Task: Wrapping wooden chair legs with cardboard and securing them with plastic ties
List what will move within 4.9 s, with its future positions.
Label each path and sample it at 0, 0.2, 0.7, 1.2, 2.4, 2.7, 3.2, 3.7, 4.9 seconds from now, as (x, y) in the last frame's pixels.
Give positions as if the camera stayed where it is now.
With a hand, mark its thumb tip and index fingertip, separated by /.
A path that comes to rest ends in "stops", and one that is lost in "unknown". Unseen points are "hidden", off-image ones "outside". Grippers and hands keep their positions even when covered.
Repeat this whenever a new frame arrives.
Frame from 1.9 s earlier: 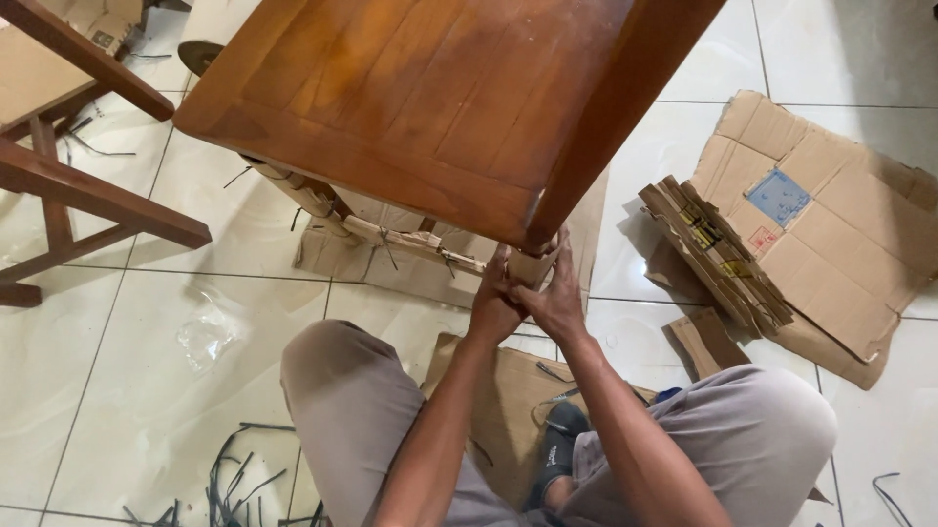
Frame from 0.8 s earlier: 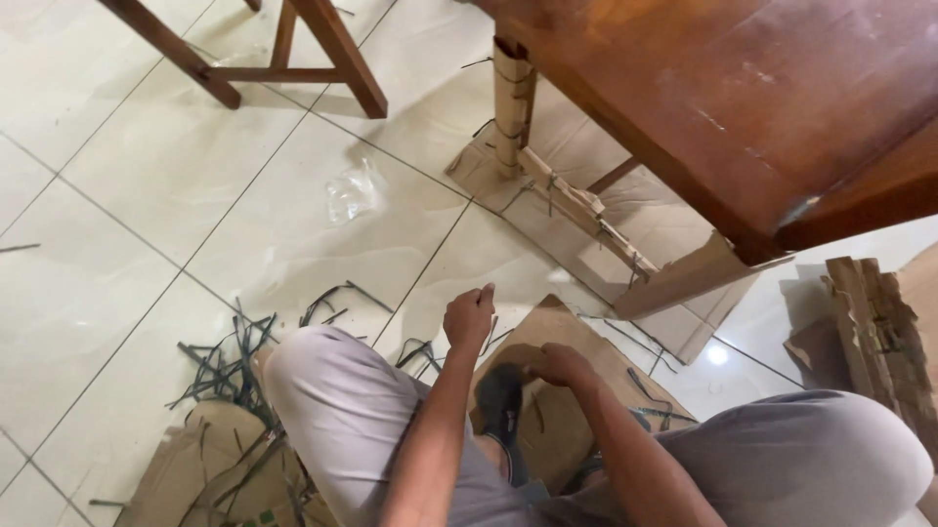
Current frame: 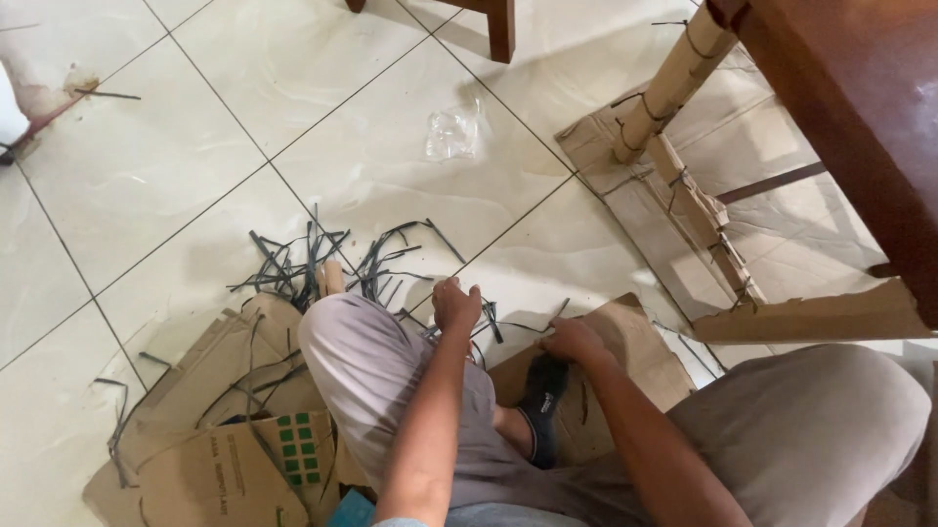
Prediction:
black plastic tie: hidden hidden hidden (373, 275) (548, 272) (546, 287) (599, 282) (658, 315) (800, 344)
black plastic tie: (418, 224) (418, 224) (418, 224) (389, 230) (492, 286) (534, 269) (547, 256) (561, 257) (656, 252)
left hand: (474, 287)/(458, 283) (453, 284)/(435, 281) (408, 309)/(389, 299) (382, 312)/(378, 309) (505, 313)/(506, 312) (517, 303)/(509, 281) (544, 304)/(544, 282) (582, 280)/(588, 271) (807, 349)/(812, 336)
right hand: (538, 341)/(550, 326) (506, 341)/(518, 326) (493, 362)/(500, 345) (502, 362)/(505, 346) (547, 288)/(542, 290) (551, 298)/(542, 300) (596, 301)/(589, 299) (622, 313)/(621, 310) (824, 361)/(799, 352)

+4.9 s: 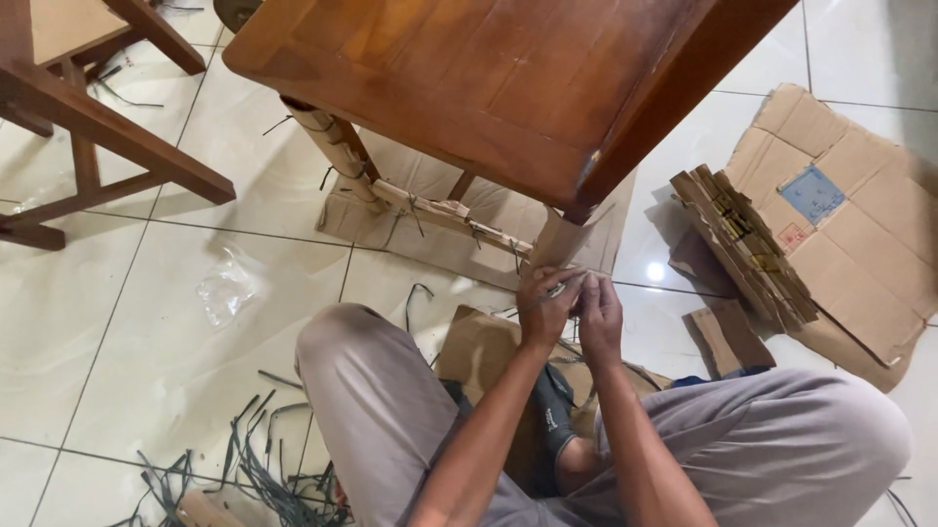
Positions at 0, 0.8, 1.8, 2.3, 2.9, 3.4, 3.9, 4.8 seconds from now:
cardboard leg sleeve: (557, 246) (573, 227) (571, 233) (568, 233) (572, 228) (571, 229) (571, 227) (575, 237)
black plastic tie: (575, 275) (579, 312) (630, 223) (587, 250) (584, 240) (565, 239) (552, 236) (568, 251)
left hand: (580, 276)/(576, 265) (583, 238)/(576, 212) (595, 242)/(584, 220) (586, 242)/(567, 205) (584, 257)/(568, 203) (556, 208)/(565, 200) (552, 221)/(549, 221) (556, 243)/(558, 242)
right hand: (596, 277)/(579, 281) (563, 239)/(597, 200) (685, 223)/(678, 223) (566, 253)/(587, 210) (556, 234)/(584, 213) (556, 236)/(582, 210) (555, 233)/(581, 208) (579, 252)/(590, 239)

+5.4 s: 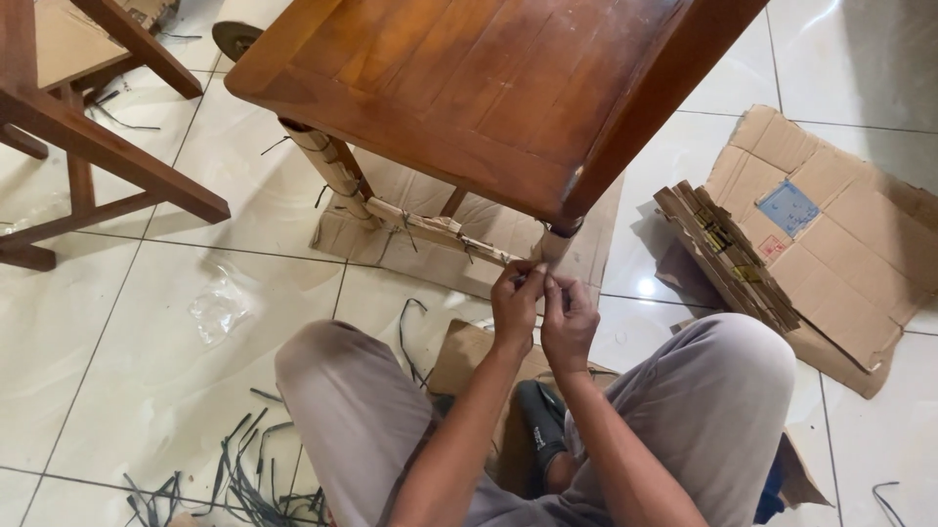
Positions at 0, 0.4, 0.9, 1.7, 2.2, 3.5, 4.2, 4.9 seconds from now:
black plastic tie: (545, 272) (539, 276) (542, 264) (547, 245) (545, 245) (555, 247) (560, 269) (557, 280)
right hand: (545, 278)/(540, 276) (542, 284)/(536, 284) (516, 251)/(516, 248) (612, 199)/(591, 201) (547, 199)/(533, 198) (612, 236)/(603, 239) (582, 267)/(573, 270) (580, 289)/(573, 293)

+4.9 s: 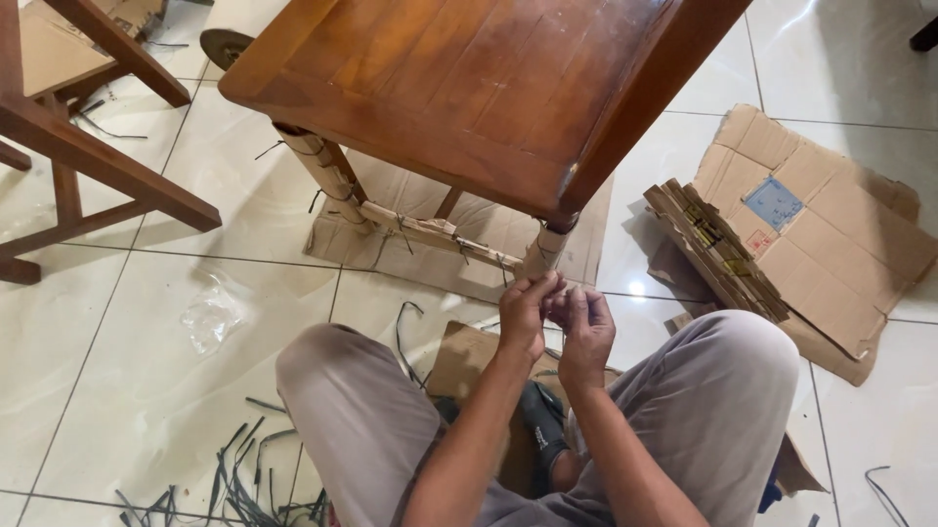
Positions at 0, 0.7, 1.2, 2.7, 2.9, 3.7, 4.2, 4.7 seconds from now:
black plastic tie: (558, 281) (552, 271) (554, 261) (555, 258) (555, 256) (558, 255) (556, 262) (554, 248)
left hand: (554, 276)/(552, 278) (559, 281)/(559, 279) (544, 280)/(543, 262) (551, 261)/(549, 265) (554, 259)/(550, 259) (553, 275)/(551, 261) (553, 274)/(552, 266) (538, 260)/(540, 261)
right hand: (582, 289)/(575, 294) (556, 265)/(558, 266) (559, 267)/(554, 263) (555, 271)/(554, 269) (558, 267)/(556, 269) (560, 268)/(558, 262) (559, 272)/(558, 265) (579, 252)/(577, 252)

